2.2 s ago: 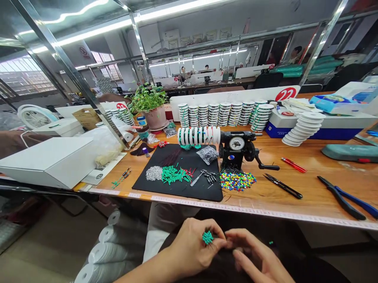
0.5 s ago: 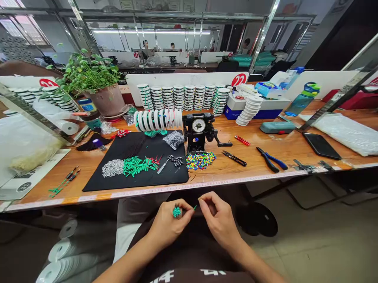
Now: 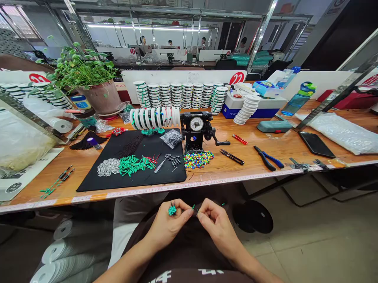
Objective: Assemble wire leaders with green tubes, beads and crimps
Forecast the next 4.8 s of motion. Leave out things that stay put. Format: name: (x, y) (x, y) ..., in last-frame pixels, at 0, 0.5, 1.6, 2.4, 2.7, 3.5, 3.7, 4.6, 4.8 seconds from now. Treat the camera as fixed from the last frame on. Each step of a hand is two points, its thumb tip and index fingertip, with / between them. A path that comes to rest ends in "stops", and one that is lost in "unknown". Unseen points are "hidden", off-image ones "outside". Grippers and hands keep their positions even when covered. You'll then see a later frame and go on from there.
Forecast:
bundle of green tubes on wires: (172, 211) (174, 212) (172, 208) (184, 203) (180, 203) (185, 206) (179, 206) (155, 202) (168, 209)
single green tube: (193, 207) (196, 210) hidden hidden hidden hidden hidden (222, 205) (228, 202)
left hand: (194, 209)/(190, 217) (197, 212)/(191, 220) (193, 206)/(191, 206) (196, 206)/(193, 212) (195, 204)/(188, 214) (198, 209)/(191, 215) (193, 209)/(187, 214) (178, 203)/(172, 210) (188, 210)/(184, 215)
right hand: (197, 214)/(203, 221) (196, 210)/(203, 218) (196, 206)/(198, 213) (195, 207)/(194, 211) (199, 203)/(196, 204) (195, 206)/(193, 209) (193, 207)/(190, 204) (212, 205)/(206, 195) (193, 210)/(185, 205)

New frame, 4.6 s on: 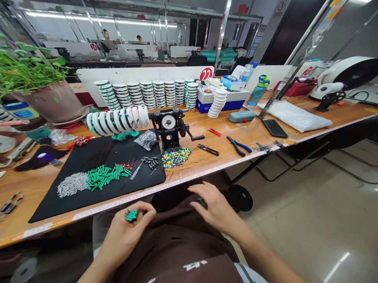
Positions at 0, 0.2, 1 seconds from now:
bundle of green tubes on wires: (132, 215) (147, 219) (163, 216)
left hand: (157, 211)/(153, 218) (168, 214)/(166, 221) (169, 214)/(165, 227)
right hand: (193, 203)/(187, 195) (174, 213)/(165, 210) (176, 208)/(177, 212)

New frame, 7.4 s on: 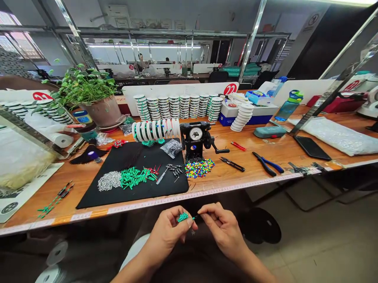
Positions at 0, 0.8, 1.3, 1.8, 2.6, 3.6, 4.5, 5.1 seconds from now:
bundle of green tubes on wires: (182, 218) (177, 222) (165, 222) (142, 212) (184, 215) (188, 227) (186, 227) (158, 213)
left hand: (197, 219)/(192, 225) (195, 223)/(189, 231) (187, 221)/(180, 231) (162, 208)/(155, 217) (196, 216)/(190, 220) (200, 228)/(193, 234) (195, 226)/(193, 232) (181, 214)/(177, 221)
right hand: (202, 215)/(197, 217) (194, 219)/(191, 217) (199, 222)/(193, 224) (227, 201)/(217, 214) (208, 218)/(205, 223) (203, 222)/(198, 225) (202, 216)/(199, 221) (210, 213)/(207, 213)

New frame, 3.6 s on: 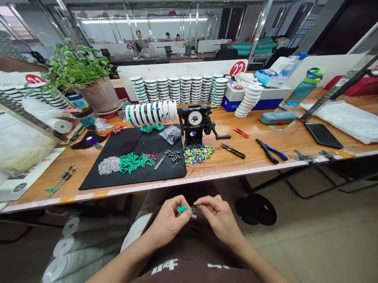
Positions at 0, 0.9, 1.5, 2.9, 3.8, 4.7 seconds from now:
bundle of green tubes on wires: (182, 209) (181, 209) (153, 196) (184, 199) (183, 204) (168, 206)
left hand: (193, 210)/(187, 215) (190, 208)/(187, 213) (176, 197)/(172, 203) (189, 199)/(186, 208) (193, 206)/(188, 211) (186, 206)/(182, 211)
right hand: (198, 204)/(193, 207) (197, 199)/(194, 204) (205, 197)/(203, 196) (202, 192)/(201, 197) (196, 204)/(192, 206) (189, 207)/(185, 203)

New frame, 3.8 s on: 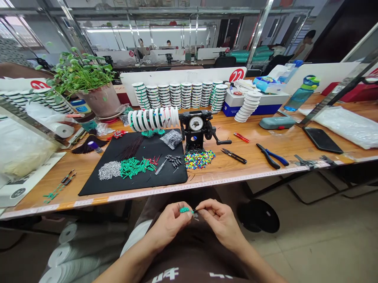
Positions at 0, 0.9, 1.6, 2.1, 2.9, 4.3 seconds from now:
bundle of green tubes on wires: (185, 210) (169, 212) (160, 206) (133, 187) (141, 156) (177, 216)
single green tube: hidden (191, 211) (207, 207) hidden hidden hidden
left hand: (195, 213)/(190, 218) (188, 212)/(184, 218) (180, 206)/(175, 213) (158, 182)/(157, 183) (151, 160)/(149, 161) (193, 212)/(187, 224)
right hand: (199, 210)/(194, 212) (191, 213)/(186, 210) (209, 210)/(202, 204) (207, 205)/(205, 209) (199, 211)/(199, 218) (201, 219)/(194, 219)

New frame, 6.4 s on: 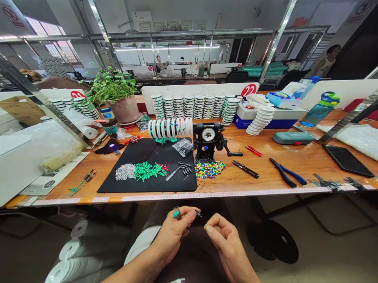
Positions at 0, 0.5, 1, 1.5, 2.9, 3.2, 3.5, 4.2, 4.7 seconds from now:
bundle of green tubes on wires: (177, 213) (177, 213) (179, 216) (179, 216) (178, 214) (179, 214) (178, 214) (177, 214) (179, 224)
small black and silver connector: (199, 215) (200, 216) (202, 221) (201, 221) (200, 219) (201, 220) (200, 220) (199, 220) (202, 225)
left hand: (198, 210)/(200, 213) (198, 210)/(201, 213) (203, 217)/(204, 219) (201, 216)/(202, 221) (201, 213)/(202, 219) (202, 214)/(202, 220) (202, 214)/(202, 219) (201, 214)/(201, 219) (199, 223)/(202, 224)
right hand: (208, 224)/(209, 235) (207, 225)/(212, 237) (207, 226)/(213, 237) (207, 228)/(212, 238) (206, 228)/(213, 240) (205, 227)/(212, 238) (204, 228)/(211, 238) (204, 228)/(211, 240) (202, 226)/(198, 230)

